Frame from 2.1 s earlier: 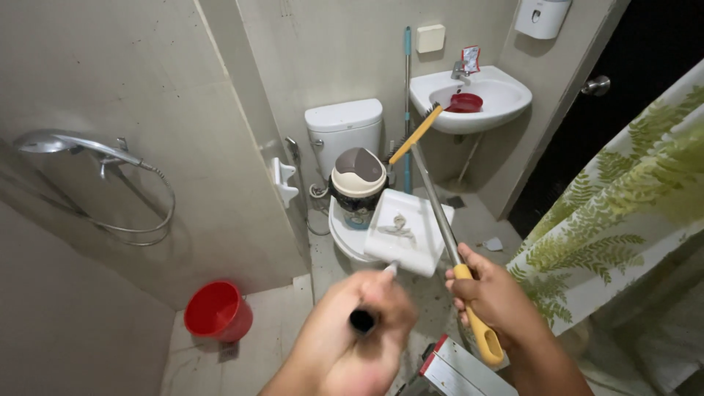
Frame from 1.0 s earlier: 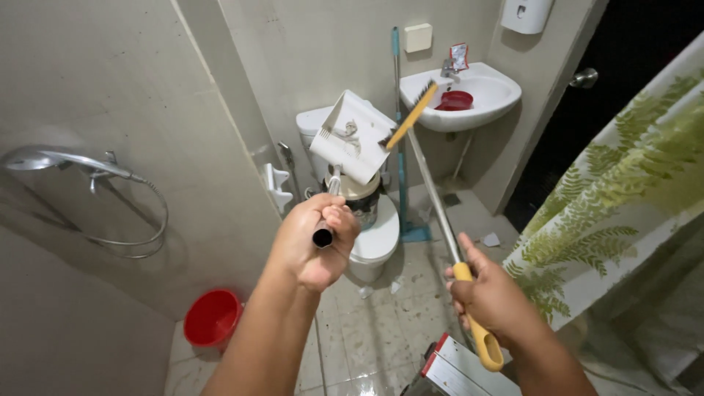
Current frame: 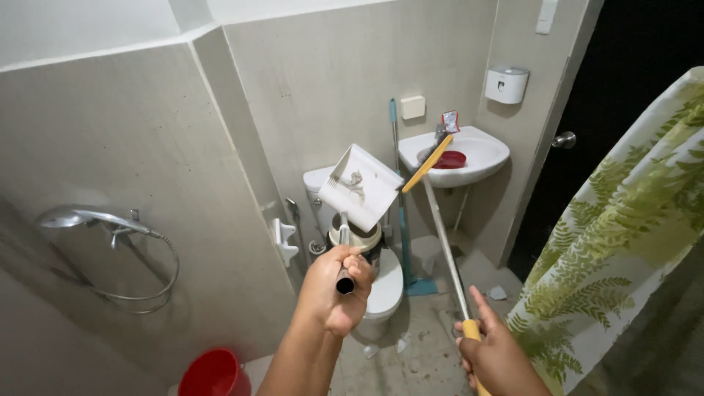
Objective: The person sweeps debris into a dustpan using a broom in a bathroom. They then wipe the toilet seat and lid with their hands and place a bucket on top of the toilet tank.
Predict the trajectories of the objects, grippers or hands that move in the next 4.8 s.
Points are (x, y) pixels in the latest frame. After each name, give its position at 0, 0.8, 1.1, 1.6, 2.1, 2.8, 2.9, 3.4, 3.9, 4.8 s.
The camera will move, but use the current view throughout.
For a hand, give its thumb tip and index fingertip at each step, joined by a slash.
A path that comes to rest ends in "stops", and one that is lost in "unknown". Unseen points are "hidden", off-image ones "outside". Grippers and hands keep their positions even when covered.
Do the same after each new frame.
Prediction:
white long-handled dustpan: (359, 189) (333, 171) (327, 172) (331, 180) (331, 185) (357, 197) (359, 200) (358, 202) (358, 197) (348, 203)
yellow broom with metal handle: (442, 235) (391, 279) (392, 271) (402, 265) (400, 254) (405, 268) (406, 269) (402, 276) (403, 287) (393, 294)
left hand: (355, 247)/(349, 254) (334, 247)/(330, 252) (336, 264)/(329, 274) (337, 284)/(329, 289) (337, 294)/(332, 295) (336, 326)/(322, 316) (336, 329)/(325, 322) (341, 325)/(326, 319) (345, 304)/(341, 301) (358, 324)/(351, 321)
right hand: (456, 340)/(475, 293) (408, 337)/(418, 296) (407, 336)/(417, 292) (419, 326)/(428, 282) (416, 321)/(426, 278) (419, 329)/(428, 289) (421, 330)/(428, 290) (412, 344)/(421, 302) (410, 385)/(416, 332) outside/(420, 335)

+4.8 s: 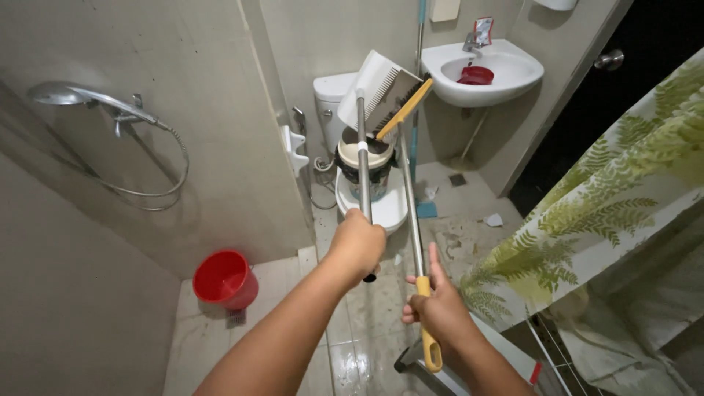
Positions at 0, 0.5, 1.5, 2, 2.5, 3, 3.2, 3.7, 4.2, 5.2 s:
white long-handled dustpan: (377, 96) (382, 99) (386, 96) (393, 99) (393, 93) (394, 99) (384, 99) stops
yellow broom with metal handle: (411, 204) (416, 207) (410, 211) (409, 214) (398, 220) (413, 209) (415, 210) (420, 221) (432, 213) (426, 234)
left hand: (376, 228)/(368, 225) (381, 241)/(372, 238) (373, 237)/(357, 227) (365, 238)/(353, 225) (367, 212)/(359, 201) (356, 218)/(355, 202) (353, 214)/(352, 204) (351, 212)/(349, 202) stops
right hand: (409, 298)/(434, 245) (416, 304)/(431, 261) (410, 301)/(423, 262) (409, 298)/(424, 262) (396, 313)/(415, 275) (416, 297)/(432, 260) (430, 300)/(440, 255) (452, 313)/(454, 265) (464, 311)/(470, 264) (449, 319)/(454, 277)

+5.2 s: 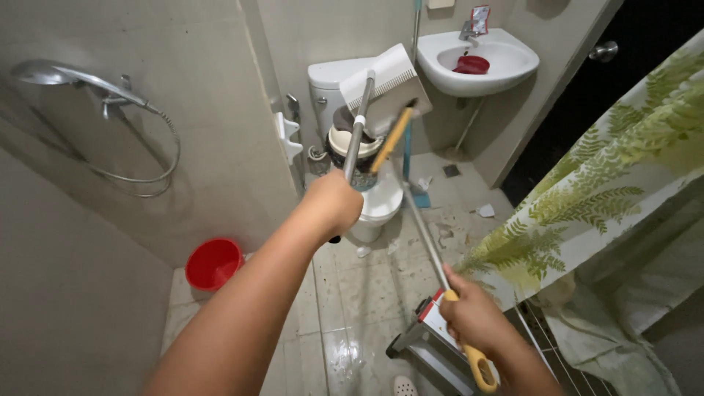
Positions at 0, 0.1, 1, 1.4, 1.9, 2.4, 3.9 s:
white long-handled dustpan: (383, 89) (380, 85) (391, 87) (389, 88) (388, 84) (387, 70) (391, 59)
yellow broom with metal handle: (420, 223) (397, 223) (406, 230) (425, 219) (408, 237) (428, 216) (460, 222)
left hand: (346, 195)/(345, 192) (344, 196)/(342, 187) (344, 200)/(347, 187) (345, 196)/(345, 187) (345, 198)/(343, 189) (347, 191)/(342, 176) (300, 198)/(302, 199)
right hand: (442, 306)/(448, 265) (430, 309)/(431, 266) (452, 316)/(446, 272) (471, 317)/(470, 274) (450, 319)/(448, 280) (477, 318)/(473, 269) (514, 306)/(507, 266)

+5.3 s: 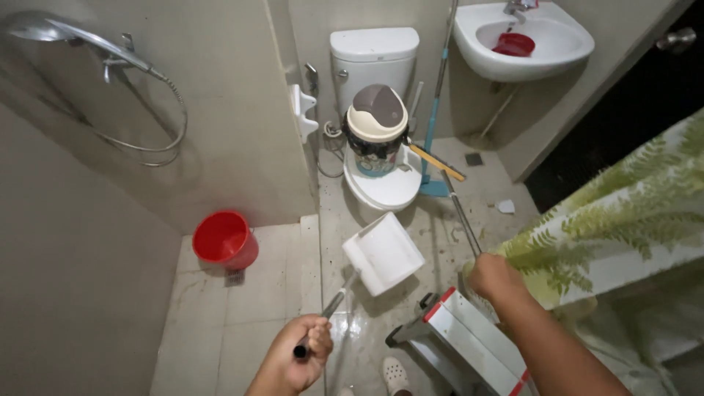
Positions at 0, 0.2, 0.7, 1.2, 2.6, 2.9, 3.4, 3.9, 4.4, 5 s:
white long-handled dustpan: (382, 254) (384, 255) (394, 244) (403, 241) (343, 271) (331, 264) (322, 179) (344, 99) (370, 40) (403, 36)
yellow broom with metal handle: (458, 207) (457, 198) (453, 191) (464, 226) (456, 275) (487, 204) (439, 153) (441, 177) (455, 176) (452, 168)
left hand: (322, 319)/(316, 324) (341, 304)/(334, 311) (397, 267)/(390, 269) (399, 253)/(394, 254) (349, 278)/(346, 280) (284, 294)/(289, 297) (235, 327)/(216, 351) (237, 308)/(218, 332) (356, 246)/(351, 243) (405, 256)/(393, 243)
right hand: (478, 273)/(481, 270) (475, 252)/(478, 251) (469, 233)/(468, 232) (488, 288)/(486, 282) (535, 334)/(521, 306) (639, 321)/(612, 269) (472, 225)/(469, 189) (472, 251)/(475, 221) (487, 253)/(490, 226) (485, 230)/(485, 207)

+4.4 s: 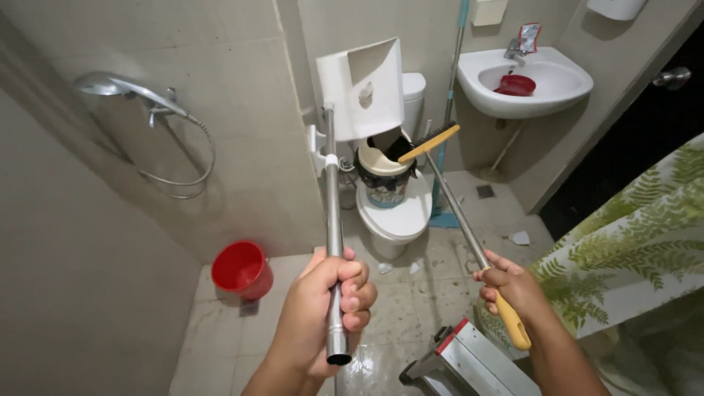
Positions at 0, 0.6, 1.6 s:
white long-handled dustpan: (359, 92) (391, 87) (425, 94)
left hand: (349, 259)/(346, 257) (399, 274)/(389, 263) (394, 308)/(387, 292)
right hand: (485, 277)/(489, 252) (480, 254)/(481, 233) (453, 260)/(458, 236)

